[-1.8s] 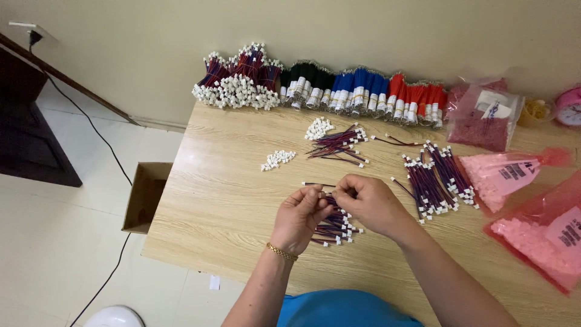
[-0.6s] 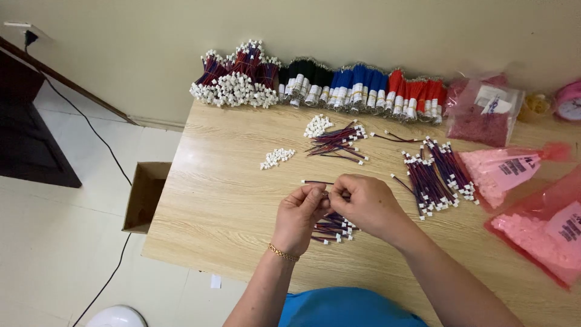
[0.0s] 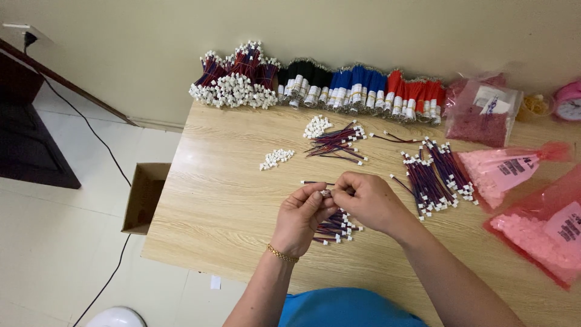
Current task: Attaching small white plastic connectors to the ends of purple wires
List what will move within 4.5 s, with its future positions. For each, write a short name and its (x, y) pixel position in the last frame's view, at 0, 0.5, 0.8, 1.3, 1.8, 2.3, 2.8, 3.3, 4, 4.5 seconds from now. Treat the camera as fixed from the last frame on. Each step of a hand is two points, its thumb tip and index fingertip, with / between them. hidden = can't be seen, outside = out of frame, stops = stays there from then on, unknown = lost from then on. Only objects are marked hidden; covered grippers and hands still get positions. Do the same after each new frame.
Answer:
purple wire pair: (341, 192) (342, 192) (342, 194) (336, 194) (331, 192) (329, 188) (332, 191) (325, 199) hidden hidden
purple wire pair: (341, 158) (341, 158) (341, 158) (341, 158) (341, 158) (341, 158) (341, 158) (341, 156) (338, 174) (339, 193)
small white plastic connector: (325, 193) (325, 193) (326, 195) (321, 192) (316, 188) (317, 187) (310, 193) (305, 199) hidden hidden
left hand: (319, 194)/(324, 187) (320, 195)/(324, 188) (322, 196)/(327, 190) (320, 196)/(326, 189) (311, 190)/(314, 184) (313, 190)/(316, 184) (320, 192)/(324, 188) (306, 202)/(305, 196) (341, 182)/(333, 160) (336, 195)/(341, 197)
right hand: (334, 195)/(340, 199) (334, 198)/(339, 199) (334, 197)/(339, 199) (325, 200)/(329, 204) (324, 199)/(325, 199) (329, 190)/(335, 193) (325, 189)/(333, 193) (358, 169)/(360, 161) (350, 178)/(348, 162) (344, 195)/(340, 178)

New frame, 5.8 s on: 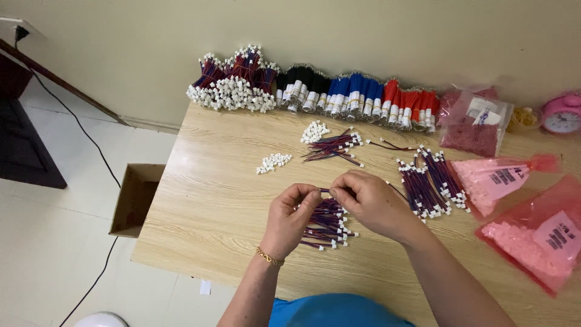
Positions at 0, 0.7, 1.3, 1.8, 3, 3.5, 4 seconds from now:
purple wire pair: (326, 191) (320, 197) (331, 173) (334, 173) (332, 197) stops
left hand: (316, 194)/(320, 193) (315, 197)/(316, 198) (293, 157)/(292, 154) (289, 164)/(287, 162) (311, 195)/(316, 197) (313, 196)/(316, 198) (313, 192)/(317, 192)
right hand: (335, 194)/(335, 194) (325, 197)/(325, 197) (328, 180)/(330, 181) (328, 177)/(328, 180) (323, 197)/(325, 198) (326, 203)/(327, 203) (327, 197)/(328, 200)

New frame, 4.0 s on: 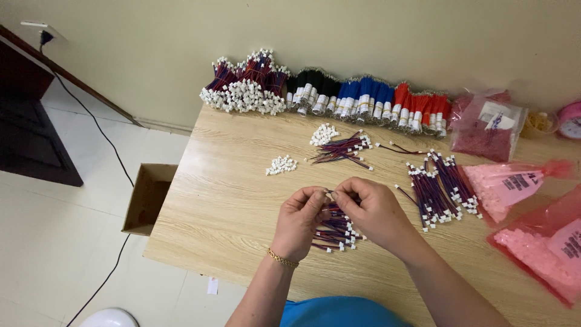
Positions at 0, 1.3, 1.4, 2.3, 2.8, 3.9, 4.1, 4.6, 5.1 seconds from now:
purple wire pair: (343, 196) (341, 198) (341, 198) (330, 197) (330, 192) (330, 202) (330, 202) hidden hidden
purple wire pair: (358, 162) (358, 162) (358, 162) (358, 162) (358, 162) (356, 161) (355, 162) (364, 156) (350, 186)
purple wire pair: hidden hidden hidden hidden hidden hidden hidden (374, 182) (377, 170)
small white plastic connector: (328, 194) (326, 195) (327, 195) (318, 194) (320, 191) (309, 200) (309, 200) hidden hidden
left hand: (322, 192)/(326, 192) (319, 192)/(323, 192) (321, 192)/(324, 193) (312, 186)/(317, 186) (314, 187)/(318, 187) (308, 205)/(304, 201) (309, 203)/(306, 198) (326, 184)/(323, 172) (349, 189)/(353, 185)
right hand: (336, 197)/(337, 200) (335, 201)/(338, 203) (335, 200)/(337, 202) (327, 201)/(326, 200) (331, 194)/(336, 199) (365, 172)/(373, 163) (363, 173)/(369, 171) (380, 159)/(379, 152) (360, 188)/(355, 181)

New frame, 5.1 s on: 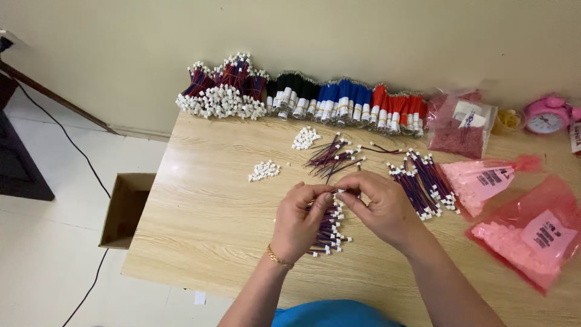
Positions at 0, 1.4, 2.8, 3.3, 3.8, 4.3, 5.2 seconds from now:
purple wire pair: (331, 192) (316, 197) (326, 176) (327, 171) (321, 191) (323, 203) (323, 204)
small white plastic connector: hidden hidden hidden hidden (301, 186) (305, 202) (310, 203)
left hand: (330, 195)/(334, 191) (306, 199)/(309, 197) (290, 167)/(286, 161) (293, 167)/(287, 166) (298, 190)/(301, 180) (302, 206)/(306, 195) (304, 204)/(309, 199)
right hand: (341, 194)/(336, 188) (326, 202)/(324, 204) (319, 181)/(321, 184) (322, 176)/(322, 179) (317, 193)/(320, 195) (314, 206)/(321, 209) (315, 206)/(321, 210)

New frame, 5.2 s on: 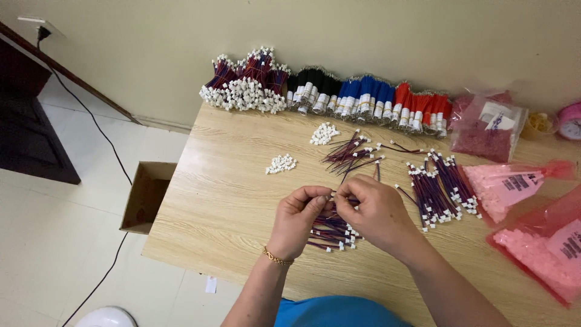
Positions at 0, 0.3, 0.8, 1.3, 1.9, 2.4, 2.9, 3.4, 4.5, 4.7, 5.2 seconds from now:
purple wire pair: (343, 198) (343, 198) (334, 194) (333, 192) (331, 197) (325, 213) hidden hidden hidden hidden hidden
purple wire pair: (377, 173) (377, 173) (377, 173) (377, 173) (377, 173) (375, 182) (360, 184) (337, 196) (334, 199) stops
left hand: (323, 197)/(328, 193) (326, 198)/(333, 193) (320, 191)/(325, 185) (320, 193)/(325, 187) (323, 201)/(326, 196) (304, 212)/(303, 205) (341, 184)/(339, 178) (336, 197)/(343, 197) (329, 201)/(332, 201) (323, 197)/(325, 194) (325, 192)/(328, 195)
right hand: (335, 199)/(342, 203) (337, 197)/(341, 200) (335, 195)/(332, 199) (335, 193)/(341, 198) (330, 198)/(333, 200) (370, 174)/(385, 183) (356, 192)/(361, 194) (345, 194)/(348, 186) (338, 200)/(343, 203) (341, 197)/(342, 198) (337, 196)/(340, 198)

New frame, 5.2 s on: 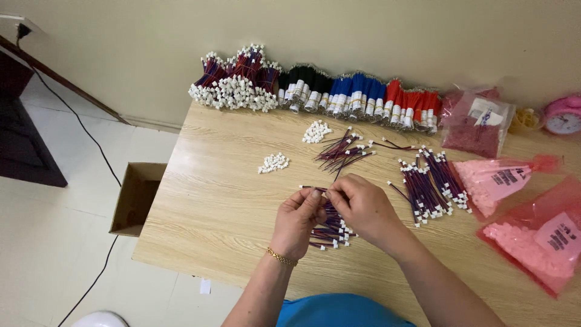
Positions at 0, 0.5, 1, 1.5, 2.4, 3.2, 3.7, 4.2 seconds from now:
purple wire pair: (325, 194) (323, 191) (321, 192) (321, 191) (322, 193) (322, 190) (315, 197) (331, 177)
left hand: (318, 191)/(320, 193) (316, 191)/(318, 195) (312, 190)/(317, 193) (311, 191)/(314, 196) (311, 189)/(315, 193) (308, 187)/(315, 191) (306, 199)/(312, 203) (292, 165)/(286, 155)
right hand: (330, 195)/(333, 196) (327, 194)/(330, 197) (327, 195)/(329, 197) (328, 194)/(330, 197) (326, 196)/(330, 200) (330, 194)/(330, 196) (320, 202)/(320, 201) (327, 189)/(330, 191)

